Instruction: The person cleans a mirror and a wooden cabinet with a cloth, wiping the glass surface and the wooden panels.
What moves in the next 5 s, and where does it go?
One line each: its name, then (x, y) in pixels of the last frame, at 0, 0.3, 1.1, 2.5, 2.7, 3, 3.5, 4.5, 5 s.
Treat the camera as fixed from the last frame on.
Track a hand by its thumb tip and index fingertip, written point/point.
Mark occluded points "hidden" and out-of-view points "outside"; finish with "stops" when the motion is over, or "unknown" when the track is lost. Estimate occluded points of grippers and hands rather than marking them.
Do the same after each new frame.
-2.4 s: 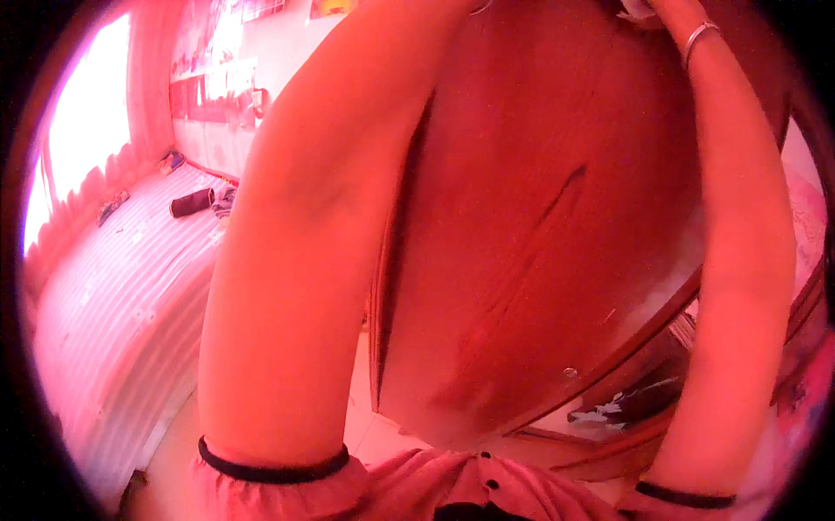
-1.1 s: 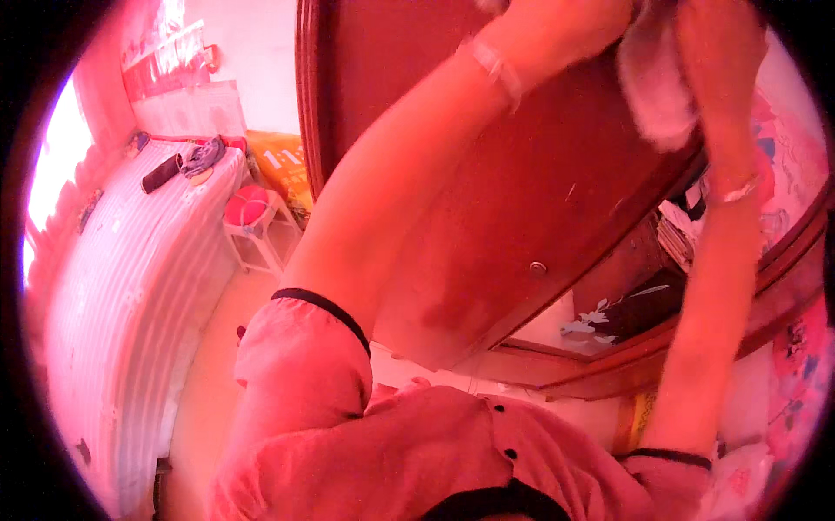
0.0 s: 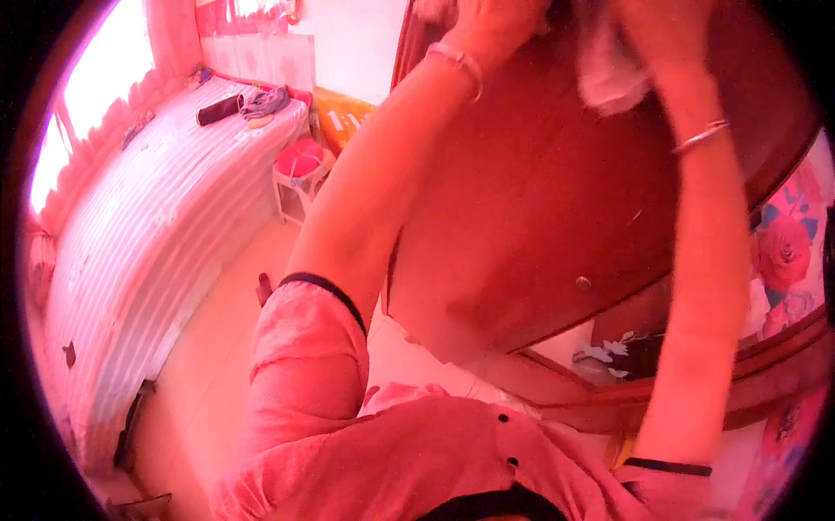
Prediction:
white cleaning cloth: (607, 59) (476, 117) outside hidden hidden (801, 140) (738, 200) (772, 243) (702, 255)
left hand: outside (447, 133)/(452, 109) unknown
right hand: outside (489, 136)/(481, 106) unknown

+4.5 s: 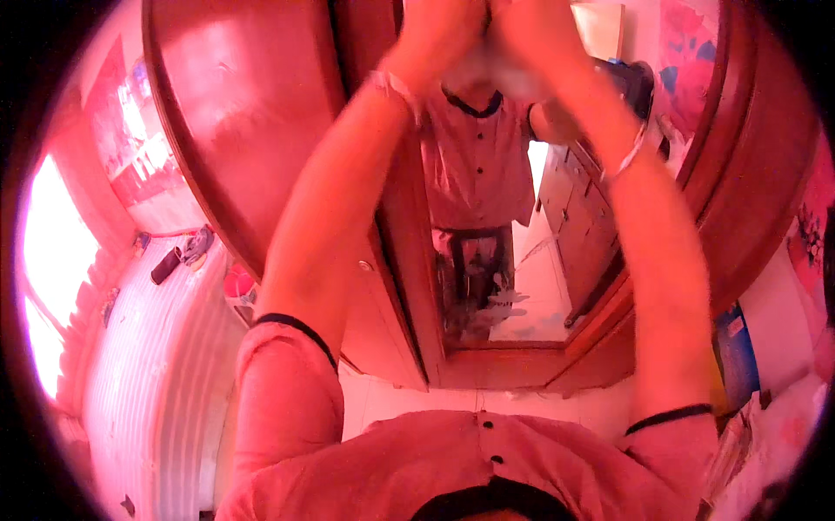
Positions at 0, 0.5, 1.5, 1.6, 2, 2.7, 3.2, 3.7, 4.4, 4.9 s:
white cleaning cloth: (493, 68) (490, 154) (686, 75) (674, 116) (615, 244) outside outside (752, 57) (659, 258) (772, 172)
left hand: outside (480, 208)/(486, 169) (659, 43)/(670, 18) (655, 112)/(669, 84) (603, 267)/(620, 249) unknown
right hand: outside (501, 200)/(494, 182) (692, 20)/(683, 1) (689, 88)/(681, 70) (627, 260)/(626, 251) unknown

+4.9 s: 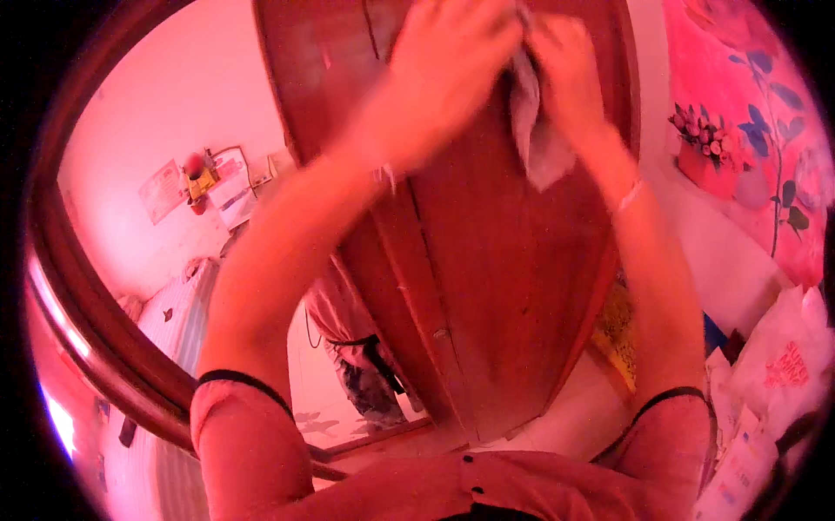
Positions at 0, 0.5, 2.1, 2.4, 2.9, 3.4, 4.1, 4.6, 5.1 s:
white cleaning cloth: (535, 117) hidden (616, 96) (539, 107) (563, 314) (588, 217) (545, 353) (504, 251) (511, 353)
left hand: (483, 49)/(505, 20) outside outside (604, 110)/(605, 92) (578, 338)/(585, 328) (571, 241)/(587, 222) (521, 380)/(531, 364) (498, 314)/(512, 271) (483, 389)/(486, 367)
right hand: (522, 52)/(510, 25) outside (602, 2)/outside (609, 133)/(613, 109) (574, 340)/(580, 328) (591, 239)/(598, 215) (538, 366)/(547, 351) (518, 269)/(527, 237) (497, 370)/(509, 355)

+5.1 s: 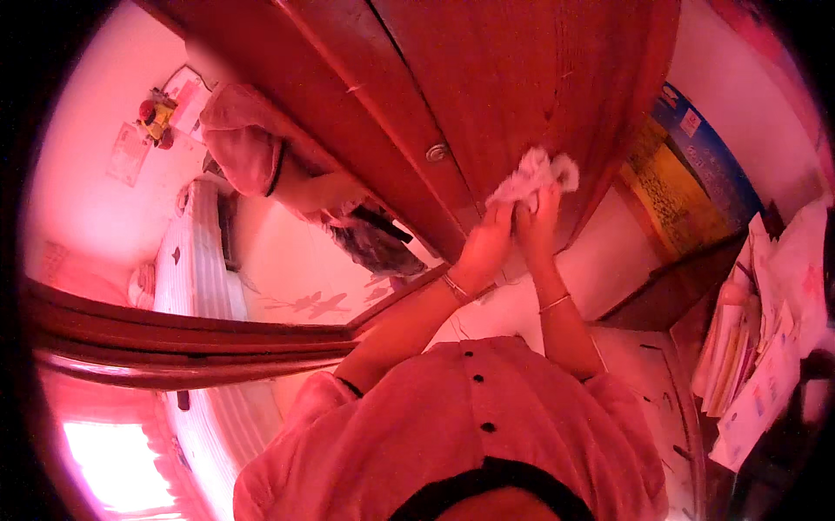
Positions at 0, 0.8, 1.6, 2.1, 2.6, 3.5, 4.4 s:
white cleaning cloth: (535, 177) (470, 204) (468, 162) (530, 125) (581, 128) (578, 200) (503, 238)
left hand: (505, 225)/(506, 196) (443, 244)/(444, 219) (460, 222)/(455, 186) (527, 196)/(527, 151) (579, 165)/(586, 145) (556, 230)/(557, 217) (491, 266)/(495, 253)
right hand: (519, 200)/(532, 179) (453, 227)/(460, 204) (460, 189)/(477, 159) (540, 154)/(557, 124) (582, 148)/(592, 133) (572, 213)/(580, 196) (498, 253)/(506, 240)

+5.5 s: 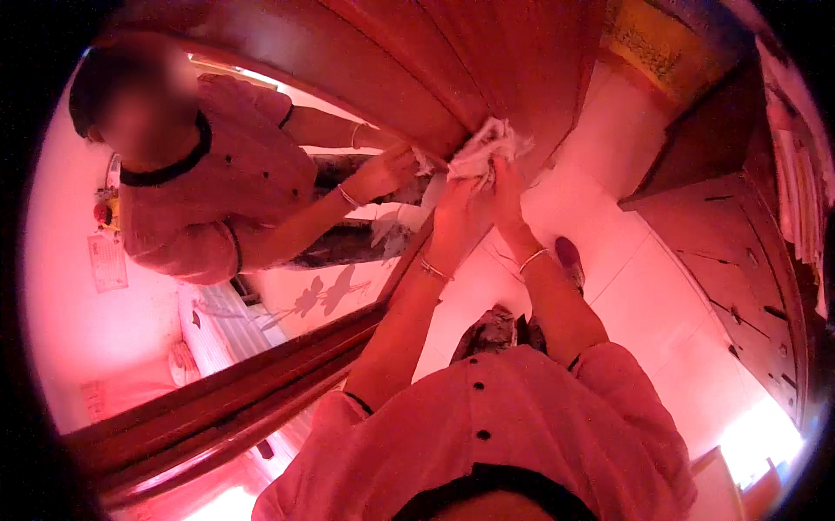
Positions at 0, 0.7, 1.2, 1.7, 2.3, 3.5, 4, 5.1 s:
white cleaning cloth: (485, 150) (413, 288) (441, 233) (461, 190) (434, 267) (458, 241) (501, 200) (459, 80)
left hand: (475, 196)/(475, 176) (406, 310)/(405, 301) (457, 253)/(456, 233) (469, 215)/(477, 194) (430, 268)/(433, 264) (472, 251)/(464, 242) (513, 202)/(505, 192) (466, 140)/(475, 136)
right hand: (476, 175)/(487, 152) (405, 298)/(406, 291) (448, 230)/(444, 225) (464, 203)/(461, 196) (425, 268)/(421, 264) (467, 245)/(460, 239) (504, 204)/(499, 198) (473, 105)/(479, 76)

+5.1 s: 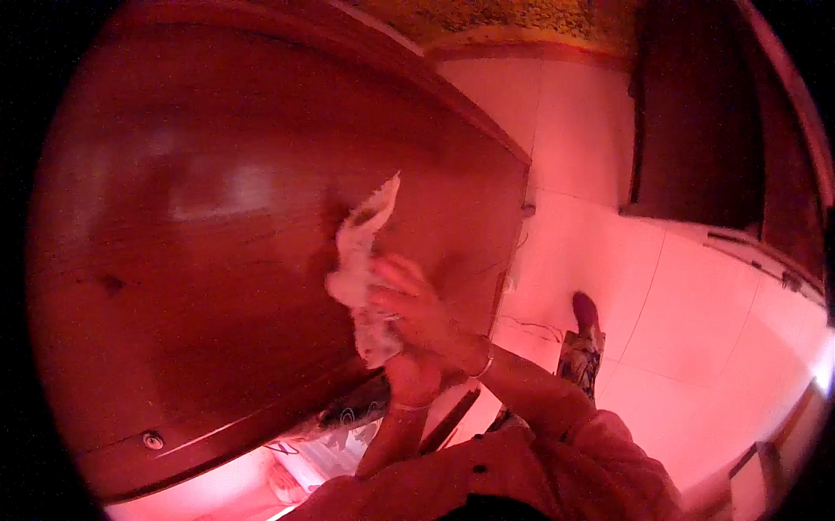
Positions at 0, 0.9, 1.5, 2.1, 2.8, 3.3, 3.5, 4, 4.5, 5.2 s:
white cleaning cloth: (365, 274) (351, 151) (436, 134) (485, 158) (445, 113) (464, 104) (396, 24) hidden (448, 78) (721, 309)
left hand: (411, 323)/(422, 302) (354, 215)/(393, 174) (441, 156)/(455, 143) (495, 156)/(502, 149) (463, 128)/(441, 109) (461, 140)/(466, 121) (371, 66)/(302, 59) unknown
right hand: (385, 319)/(368, 294) (341, 157)/(313, 120) (446, 160)/(440, 145) (513, 135)/(508, 126) (466, 101)/(450, 71) (517, 96)/(513, 66) outside unknown

